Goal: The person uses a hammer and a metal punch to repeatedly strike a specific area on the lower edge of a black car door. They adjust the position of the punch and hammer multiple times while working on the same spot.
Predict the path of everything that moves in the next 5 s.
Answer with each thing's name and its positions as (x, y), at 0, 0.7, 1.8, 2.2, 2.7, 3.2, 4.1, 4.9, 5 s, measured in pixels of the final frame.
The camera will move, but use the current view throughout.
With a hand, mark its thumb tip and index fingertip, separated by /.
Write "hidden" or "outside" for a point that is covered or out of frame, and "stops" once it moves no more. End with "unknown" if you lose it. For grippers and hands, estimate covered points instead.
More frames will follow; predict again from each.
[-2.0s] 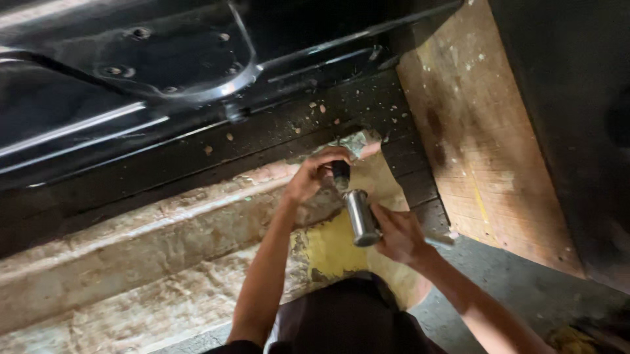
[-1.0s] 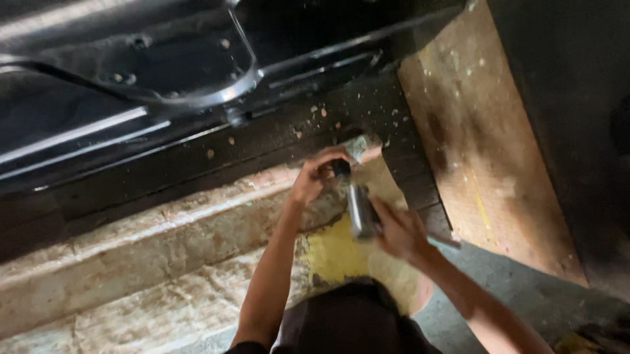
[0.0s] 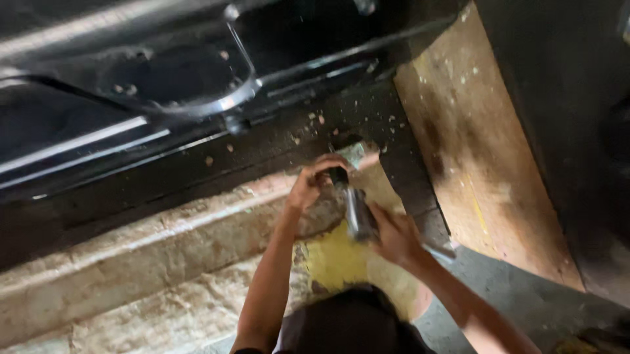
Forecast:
steel hammer with cylindrical head: (360, 214) (359, 248) (365, 244) (355, 225) (347, 253) (361, 236) (349, 249) (350, 245) (349, 250)
left hand: (329, 185)/(348, 169) (336, 191)/(354, 175) (341, 197)/(354, 178) (337, 193)/(354, 174) (336, 190)/(351, 174) (339, 192)/(348, 173) (335, 195)/(349, 177) (339, 195)/(350, 175) (340, 194)/(350, 172)
right hand: (364, 238)/(371, 201) (355, 269)/(363, 238) (365, 260)/(370, 233) (364, 243)/(366, 212) (365, 253)/(359, 231) (363, 253)/(366, 215) (355, 246)/(354, 226) (357, 257)/(358, 229) (357, 260)/(357, 233)

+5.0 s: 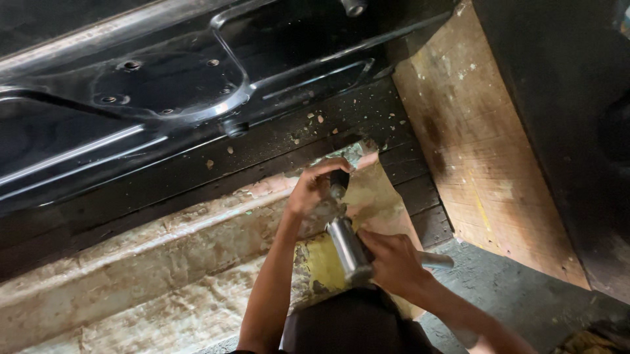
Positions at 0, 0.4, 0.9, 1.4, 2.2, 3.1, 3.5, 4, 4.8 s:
steel hammer with cylindrical head: (350, 250) (345, 237) (372, 226) (380, 226) (390, 218) (384, 229) (386, 232) (374, 243) (364, 247)
black-handled metal punch: (339, 182) (343, 182) (349, 187) (343, 193) (307, 177) (345, 197) (350, 197) (347, 198) (344, 192)
left hand: (340, 193)/(349, 171) (336, 185)/(350, 168) (334, 186)/(350, 174) (337, 201)/(340, 177) (322, 174)/(308, 168) (361, 193)/(358, 186) (360, 193)/(357, 185) (357, 199)/(355, 189) (355, 189)/(352, 179)
right hand: (358, 259)/(358, 232) (357, 246)/(355, 225) (377, 235)/(379, 208) (374, 237)/(375, 217) (381, 226)/(382, 211) (376, 237)/(377, 214) (380, 243)/(381, 222) (374, 263)/(375, 231) (369, 250)/(368, 227)

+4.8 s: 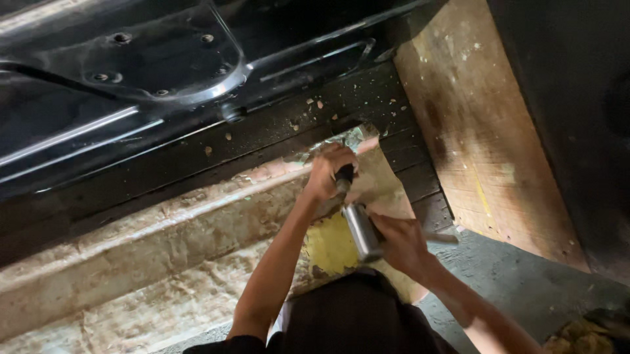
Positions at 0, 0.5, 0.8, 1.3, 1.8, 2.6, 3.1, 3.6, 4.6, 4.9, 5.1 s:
steel hammer with cylindrical head: (363, 232) (360, 240) (358, 232) (360, 225) (360, 231) (363, 214) (394, 202) (359, 222) (347, 222) (344, 224) (345, 243)
left hand: (354, 174)/(352, 164) (355, 183)/(350, 173) (358, 177)/(352, 166) (356, 176)/(352, 169) (361, 188)/(355, 176) (351, 174)/(356, 165) (353, 192)/(353, 174) (356, 184)/(357, 175) (354, 185)/(356, 174) (350, 187)/(353, 177) (347, 187)/(350, 176)
right hand: (368, 235)/(367, 212) (370, 242)/(367, 220) (364, 232)/(365, 214) (361, 237)/(368, 214) (371, 238)/(368, 214) (365, 229)/(369, 201) (405, 232)/(400, 226) (376, 238)/(377, 230) (370, 243)/(365, 220) (367, 248)/(365, 225) (364, 252)/(362, 230)

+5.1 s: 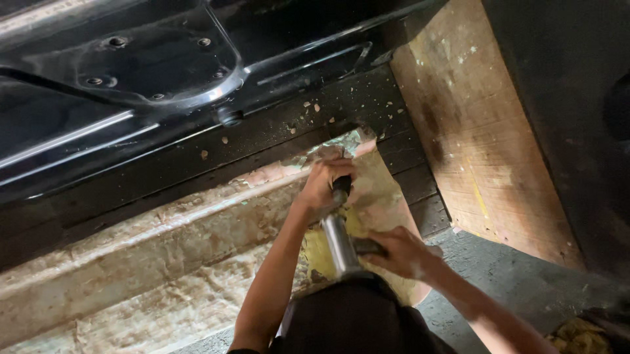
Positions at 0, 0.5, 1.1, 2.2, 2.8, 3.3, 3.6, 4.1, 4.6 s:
steel hammer with cylindrical head: (344, 246) (354, 225) (357, 237) (352, 245) (351, 230) (360, 238) (362, 234) (362, 246) (350, 216)
left hand: (345, 190)/(348, 179) (347, 187)/(351, 181) (352, 189)/(354, 183) (353, 188)/(351, 178) (355, 185)/(351, 174) (359, 191)/(355, 179) (361, 191)/(357, 181) (361, 186)/(357, 177) (355, 182)/(351, 173)
right hand: (362, 254)/(360, 233) (376, 245)/(372, 226) (375, 253)/(374, 234) (369, 258)/(369, 246) (369, 246)/(367, 230) (379, 253)/(377, 229) (381, 251)/(378, 231) (374, 252)/(371, 237) (372, 241)/(367, 228)

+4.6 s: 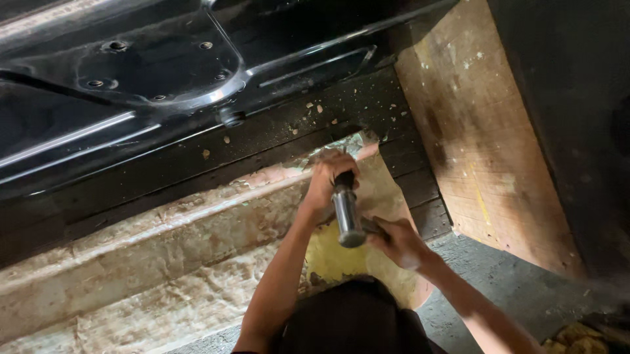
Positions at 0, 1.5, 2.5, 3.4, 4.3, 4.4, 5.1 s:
steel hammer with cylindrical head: (350, 219) (340, 219) (346, 224) (357, 210) (339, 240) (338, 211) (367, 224)
black-handled metal punch: (344, 180) (339, 176) (334, 178) (326, 167) (340, 175) (338, 170) (326, 176)
left hand: (356, 186)/(353, 176) (349, 182)/(346, 172) (347, 181)/(346, 173) (338, 167)/(341, 156) (348, 178)/(347, 170) (349, 179)/(347, 170) (335, 185)/(336, 171)
right hand: (372, 244)/(368, 232) (362, 240)/(358, 218) (361, 242)/(359, 223) (368, 225)/(373, 221) (359, 251)/(357, 226) (358, 230)/(356, 214) (381, 246)/(376, 228)

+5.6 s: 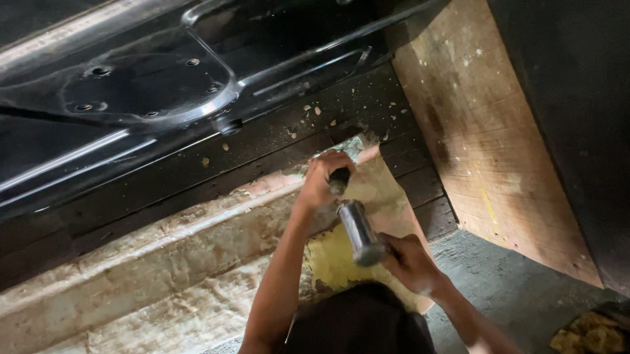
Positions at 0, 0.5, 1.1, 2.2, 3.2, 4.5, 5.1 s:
steel hammer with cylindrical head: (361, 233) (349, 236) (343, 245) (352, 234) (344, 227) (348, 235) (346, 263)
black-handled metal punch: (339, 180) (335, 167) (332, 181) (333, 170) (341, 166) (330, 178) (345, 179)
left hand: (344, 182)/(350, 172) (348, 173)/(346, 159) (339, 188)/(343, 176) (340, 181)/(342, 164) (348, 173)/(351, 160) (340, 183)/(340, 169) (350, 180)/(352, 169)
right hand: (379, 255)/(370, 238) (369, 252)/(366, 230) (363, 263)/(363, 244) (372, 250)/(370, 229) (362, 243)/(365, 224) (370, 253)/(368, 235) (370, 280)/(368, 246)

